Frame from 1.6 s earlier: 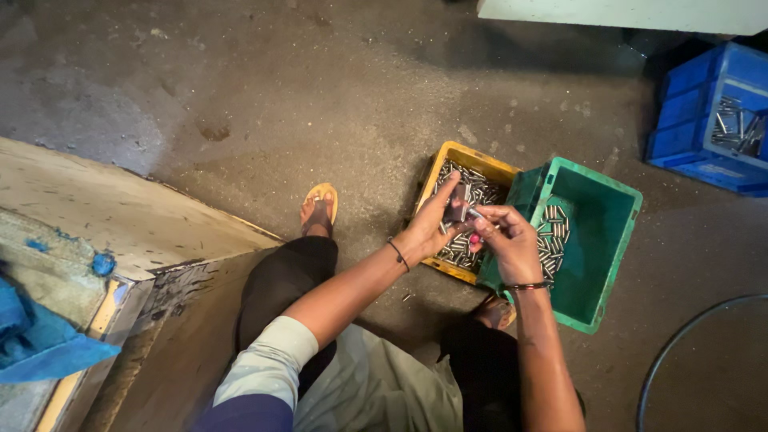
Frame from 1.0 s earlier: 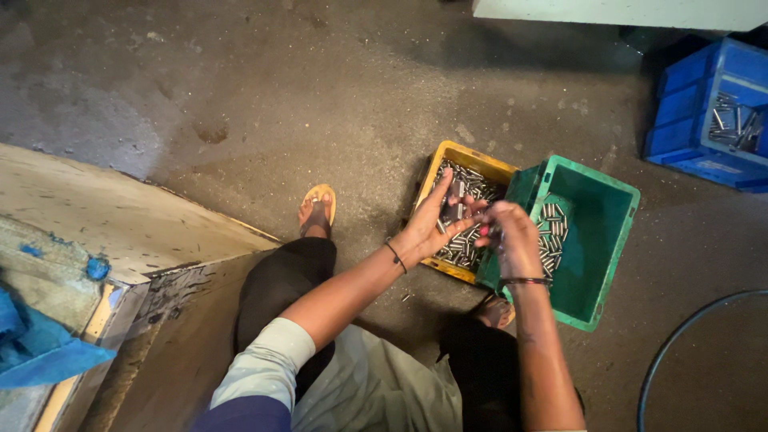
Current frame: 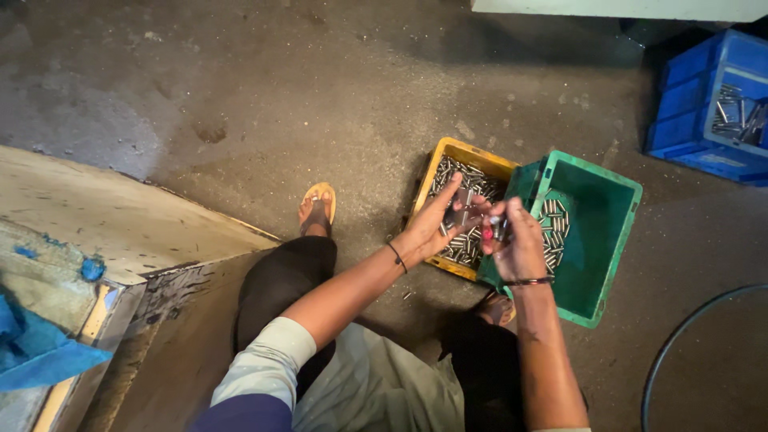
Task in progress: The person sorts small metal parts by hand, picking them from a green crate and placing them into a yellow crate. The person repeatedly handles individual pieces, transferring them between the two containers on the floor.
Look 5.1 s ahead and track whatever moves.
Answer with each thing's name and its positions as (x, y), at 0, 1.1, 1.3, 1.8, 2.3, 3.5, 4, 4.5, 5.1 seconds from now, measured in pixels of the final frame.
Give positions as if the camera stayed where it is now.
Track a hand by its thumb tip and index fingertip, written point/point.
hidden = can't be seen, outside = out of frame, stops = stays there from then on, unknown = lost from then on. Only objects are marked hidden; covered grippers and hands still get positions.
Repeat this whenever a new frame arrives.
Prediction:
small steel pin: (494, 221) (474, 218) (471, 217) (471, 215) hidden hidden hidden hidden hidden
left hand: (453, 177)/(462, 203) (460, 183)/(484, 204) (459, 181)/(483, 202) (456, 176)/(474, 201) stops
right hand: (514, 202)/(496, 210) (484, 216)/(474, 210) (485, 216)/(477, 211) (481, 212)/(474, 209) (452, 235)/(459, 214) (475, 219)/(470, 210) (448, 229)/(458, 213) (477, 227)/(478, 219) (487, 218)/(485, 219)

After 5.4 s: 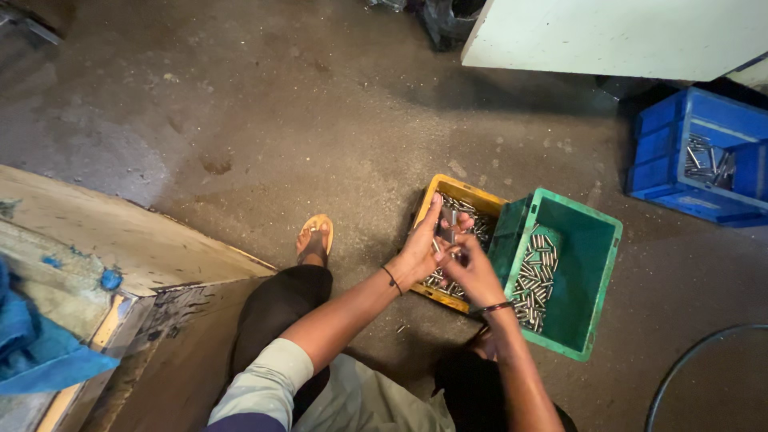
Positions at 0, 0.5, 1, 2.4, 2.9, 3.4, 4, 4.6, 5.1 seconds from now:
slotted metal gauge block: (448, 224) (449, 230) (445, 226) (463, 236) (453, 222) (465, 233) (471, 238) stops
small steel pin: (436, 246) (463, 242) (477, 244) (471, 237) (490, 238) hidden hidden hidden hidden
left hand: (433, 198)/(458, 221) (442, 203)/(456, 217) (433, 200)/(446, 218) (453, 208)/(463, 233) (444, 201)/(456, 220) (457, 209)/(461, 232) (465, 216)/(470, 236) stops
right hand: (441, 256)/(448, 245) (469, 248)/(465, 240) (486, 236)/(475, 238) (482, 238)/(474, 234) (497, 239)/(496, 231) (513, 243)/(528, 224) (503, 254)/(520, 237) (500, 293)/(506, 267) (500, 280)/(503, 261)

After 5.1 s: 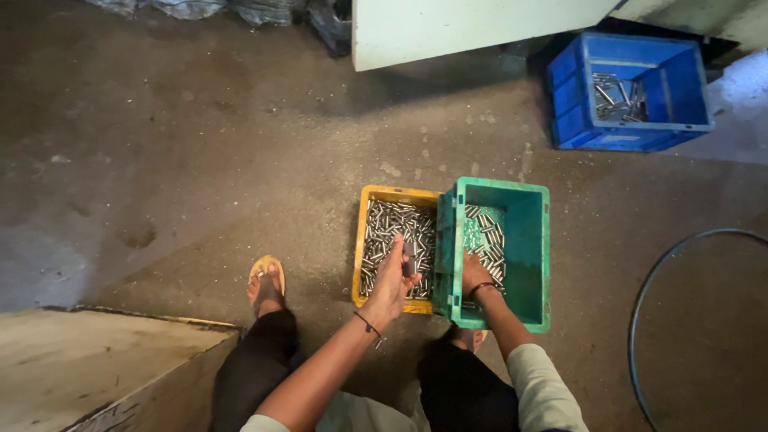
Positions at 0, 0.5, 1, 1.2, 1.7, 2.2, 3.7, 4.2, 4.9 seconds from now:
slotted metal gauge block: (408, 257) (410, 258) (414, 255) (417, 252) (424, 249) (421, 243) (409, 277) (401, 267) (380, 259)
handful of steel pins: hidden (487, 256) (519, 264) (504, 271) (517, 270) (448, 269) (393, 306) (391, 299) (380, 292)
left hand: (395, 239)/(406, 255) (397, 239)/(408, 256) (394, 243)/(407, 260) (395, 243)/(409, 259) (400, 242)/(414, 258) (401, 246)/(419, 244) (393, 260)/(408, 278) (380, 254)/(397, 270) (363, 248)/(380, 260)
right hand: (451, 280)/(450, 259) (474, 254)/(479, 246) (535, 237)/(522, 236) (523, 240)/(512, 239) (535, 253)/(524, 248) (479, 257)/(463, 258) (430, 281)/(424, 273) (414, 295)/(414, 285) (422, 284)/(415, 277)

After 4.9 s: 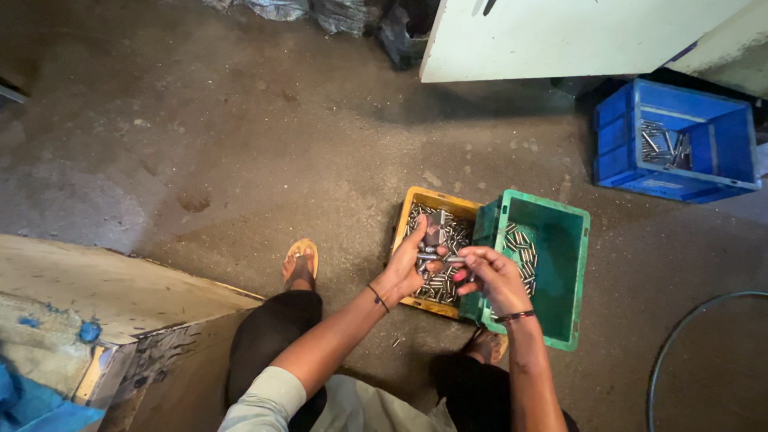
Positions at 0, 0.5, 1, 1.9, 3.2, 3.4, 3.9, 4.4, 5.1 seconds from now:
slotted metal gauge block: (433, 229) (448, 246) (449, 243) (447, 243) (446, 244) (453, 252) (448, 248) (447, 246) (429, 231)
small steel pin: (455, 259) (464, 249) (484, 255) hidden hidden hidden hidden hidden hidden
left hand: (419, 216)/(433, 230) (433, 226)/(455, 245) (432, 224)/(445, 245) (430, 227)/(444, 246) (429, 224)/(440, 246) (440, 230)/(448, 255) (429, 227)/(440, 250) (430, 227)/(446, 247) (408, 219)/(423, 235)
right hand: (468, 258)/(461, 253) (478, 249)/(466, 243) (493, 246)/(481, 248) (449, 267)/(452, 252) (490, 248)/(480, 243) (468, 259)/(461, 246) (479, 250)/(475, 246) (470, 250)/(465, 248) (421, 272)/(429, 256)

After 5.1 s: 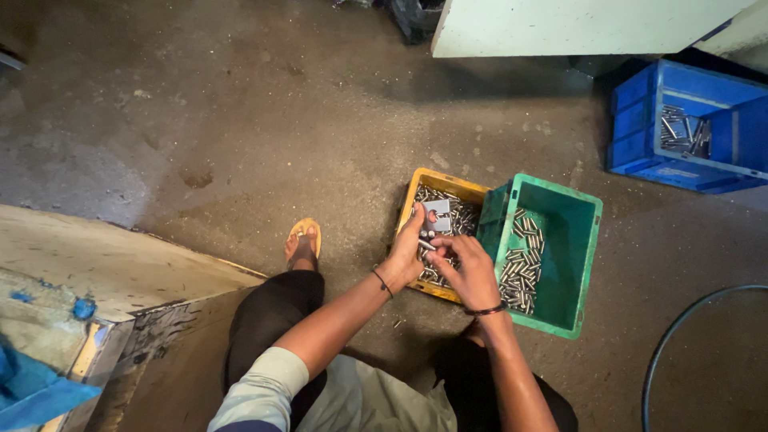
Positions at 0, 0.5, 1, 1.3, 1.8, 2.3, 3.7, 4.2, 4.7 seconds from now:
small steel pin: hidden hidden hidden hidden hidden hidden hidden (446, 235) (449, 253)
right hand: (427, 259)/(436, 242) (460, 237)/(463, 218) (466, 236)/(468, 214) (460, 238)/(459, 227) (437, 247)/(444, 235) (458, 232)/(452, 228) (420, 254)/(428, 241) (454, 239)/(451, 232) (456, 236)/(450, 243)

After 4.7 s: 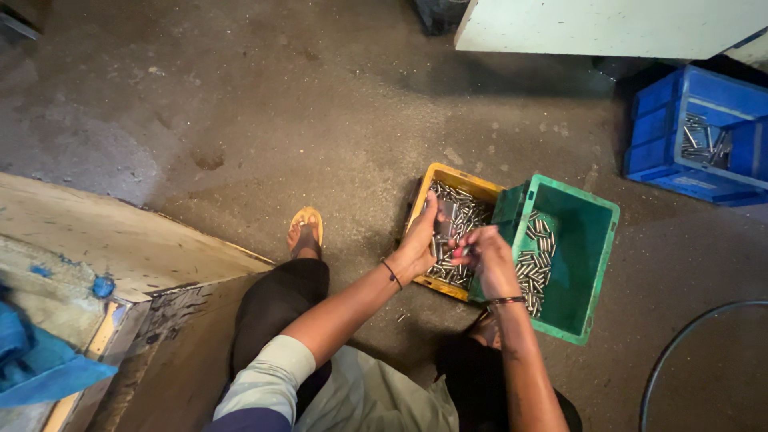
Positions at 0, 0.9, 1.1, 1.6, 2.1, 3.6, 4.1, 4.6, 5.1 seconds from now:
slotted metal gauge block: (444, 220) (449, 232) (451, 234) (444, 217) (444, 229) (446, 235) (451, 233) (448, 226) (446, 228)
small steel pin: (466, 250) (457, 236) (457, 237) hidden hidden hidden hidden hidden hidden
left hand: (429, 192)/(442, 217) (439, 201)/(452, 227) (445, 201)/(456, 228) (427, 200)/(439, 220) (433, 198)/(439, 225) (435, 200)/(442, 228) (441, 201)/(450, 228) (438, 199)/(447, 223) (437, 197)/(447, 219)
right hand: (474, 234)/(467, 240) (460, 241)/(457, 232) (462, 240)/(459, 233) (435, 251)/(448, 244) (464, 239)/(462, 230) (462, 235)/(455, 229) (468, 230)/(459, 230) (440, 243)/(454, 235) (482, 232)/(468, 227)

